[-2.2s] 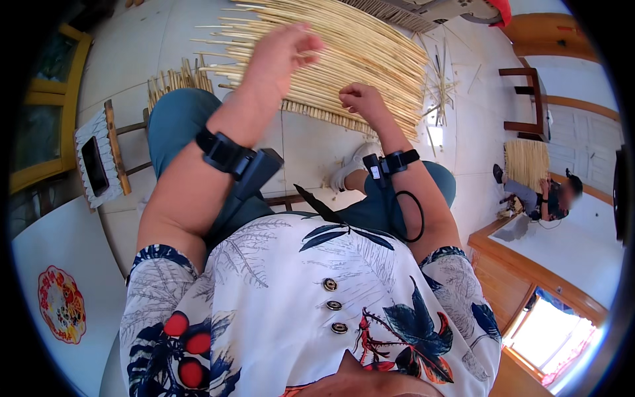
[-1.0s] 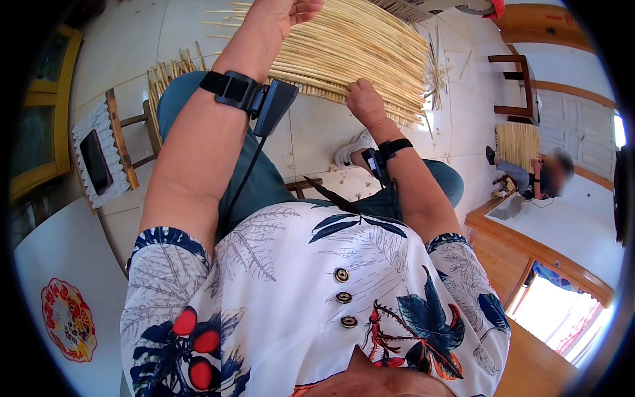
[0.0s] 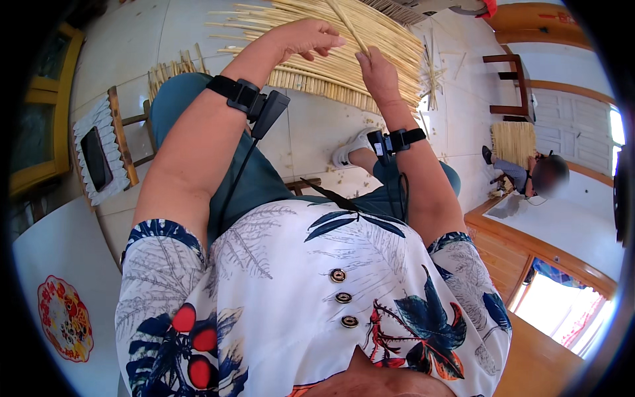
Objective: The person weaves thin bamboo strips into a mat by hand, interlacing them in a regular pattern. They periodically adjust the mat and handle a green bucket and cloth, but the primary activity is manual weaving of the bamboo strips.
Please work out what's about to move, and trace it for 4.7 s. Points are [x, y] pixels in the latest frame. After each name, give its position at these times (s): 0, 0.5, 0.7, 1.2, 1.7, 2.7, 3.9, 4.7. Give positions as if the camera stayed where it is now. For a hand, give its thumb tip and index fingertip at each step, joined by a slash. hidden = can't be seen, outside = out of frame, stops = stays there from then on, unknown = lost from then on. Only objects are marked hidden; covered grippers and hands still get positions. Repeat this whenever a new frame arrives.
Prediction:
bundle of thin bamboo strips: [357, 40] [301, 34] [292, 38] [296, 45] [308, 38] [299, 45] [301, 46] [305, 36]
left hand: [345, 40]/[337, 38] outside outside [321, 4]/[325, 20] [315, 2]/[325, 15] [326, 13]/[328, 25] [332, 12]/[331, 23] [313, 2]/[315, 11]
right hand: [356, 55]/[364, 55] [341, 67]/[342, 71] [348, 92]/[350, 88] [359, 79]/[364, 77] [330, 50]/[328, 52] [362, 61]/[365, 62] [358, 65]/[361, 66] [344, 82]/[348, 77]

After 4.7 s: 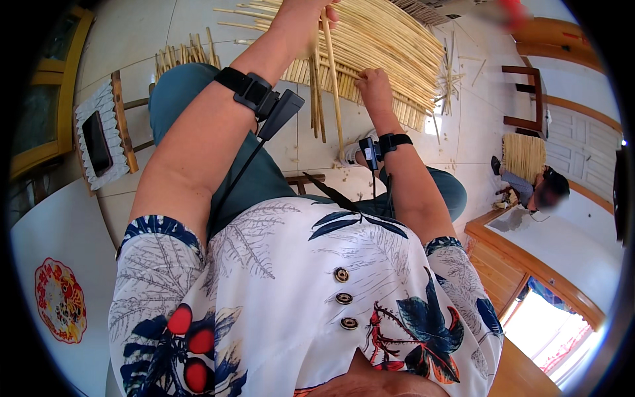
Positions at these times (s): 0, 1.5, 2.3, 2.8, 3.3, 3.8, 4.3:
bundle of thin bamboo strips: [319, 30] [321, 30] [328, 39] [319, 33] [319, 33] [323, 39] [319, 35]
left hand: outside/[332, 4] [329, 7]/[333, 13] [347, 12]/[345, 21] [328, 8]/[332, 10] [334, 12]/[335, 11] [344, 13]/[343, 18] [332, 9]/[333, 14]
right hand: [357, 81]/[362, 76] [358, 78]/[365, 74] [360, 45]/[358, 47] [363, 71]/[367, 66] [359, 77]/[364, 75] [343, 44]/[346, 45] [364, 81]/[370, 78]

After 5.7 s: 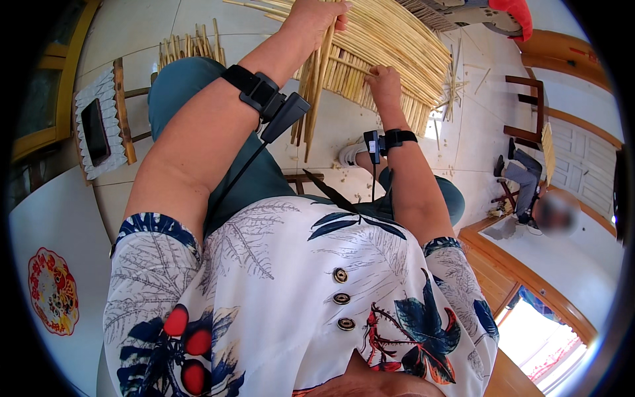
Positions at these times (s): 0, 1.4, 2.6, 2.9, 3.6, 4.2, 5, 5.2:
bundle of thin bamboo strips: [327, 35] [380, 74] [372, 85] [373, 85] [377, 92] [356, 41] [430, 219] [407, 217]
left hand: [341, 6]/[343, 7] [398, 95]/[394, 82] [388, 95]/[391, 90] [388, 102]/[390, 96] [388, 113]/[389, 105] outside outside outside
right hand: [367, 76]/[372, 72] [342, 91]/[356, 72] [347, 97]/[345, 90] [347, 102]/[349, 89] [336, 101]/[345, 87] [376, 100]/[390, 92] [420, 214]/[418, 221] [393, 214]/[392, 220]

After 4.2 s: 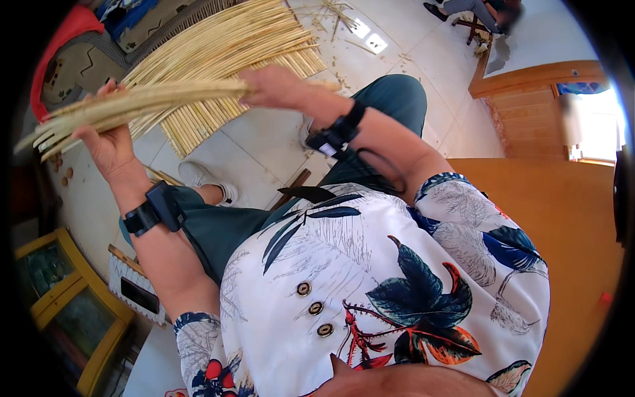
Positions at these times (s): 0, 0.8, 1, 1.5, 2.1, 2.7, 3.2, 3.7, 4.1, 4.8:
bundle of thin bamboo strips: [179, 93] [418, 114] [401, 131] [365, 120] hidden hidden hidden hidden hidden hidden
bundle of thin bamboo strips: hidden hidden hidden hidden hidden hidden [168, 57] [147, 102] [154, 107] [149, 98]
left hand: [74, 138]/[93, 101] [117, 131]/[121, 125] [105, 153]/[109, 146] [105, 145]/[108, 137] [126, 83]/[133, 77] [123, 67]/[131, 58] [144, 61]/[153, 58] [121, 80]/[142, 67] [135, 80]/[150, 76] [131, 84]/[145, 77]
right hand: [242, 101]/[247, 81] [406, 119]/[410, 126] [387, 140]/[392, 146] [368, 124]/[378, 129] outside [219, 52]/[218, 49] [188, 54]/[190, 47] [224, 57]/[225, 55] [217, 48]/[219, 41] [225, 59]/[225, 53]

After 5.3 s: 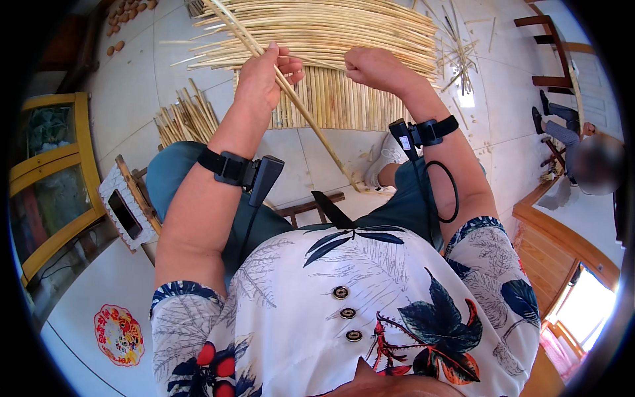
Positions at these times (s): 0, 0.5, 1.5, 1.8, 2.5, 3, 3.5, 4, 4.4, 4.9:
bundle of thin bamboo strips: [275, 72] [274, 67] [279, 71] [275, 68] [281, 72] [284, 75] [280, 78] [283, 75] [288, 71] [319, 74]
left hand: [272, 45]/[286, 51] [268, 44]/[280, 45] [271, 47]/[280, 46] [268, 46]/[278, 48] [279, 46]/[286, 54] [285, 45]/[289, 49] [277, 48]/[285, 57] [280, 47]/[289, 54] [284, 44]/[295, 46] [324, 43]/[336, 46]
right hand: [351, 70]/[356, 67] [338, 70]/[343, 66] [332, 75]/[339, 72] [341, 72]/[345, 67] [352, 77]/[352, 73] [328, 69]/[326, 63] [347, 82]/[348, 72] [342, 77]/[348, 71] [316, 76]/[321, 77] [297, 101]/[300, 95]

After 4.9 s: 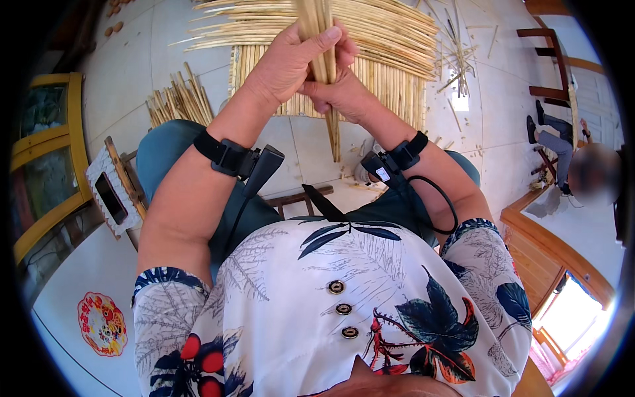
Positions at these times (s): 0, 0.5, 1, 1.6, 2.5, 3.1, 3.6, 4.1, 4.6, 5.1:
bundle of thin bamboo strips: [323, 60] [336, 65] [341, 94] [339, 75] [490, 99] [432, 130] hidden hidden hidden hidden
left hand: [333, 28]/[344, 32] [358, 73]/[363, 73] [354, 123]/[361, 114] [358, 89]/[365, 76] [348, 60]/[352, 56] [328, 60]/[331, 60] [334, 60]/[337, 62] [311, 32]/[314, 30] [309, 33]/[309, 30] [316, 40]/[317, 41]
right hand: [299, 86]/[302, 79] [299, 98]/[301, 86] [296, 126]/[295, 114] [307, 117]/[311, 111] [478, 90]/[481, 92] [428, 159]/[432, 162] [432, 126]/[433, 124] [430, 9]/[424, 13] [358, 68]/[358, 63] [360, 61]/[362, 57]

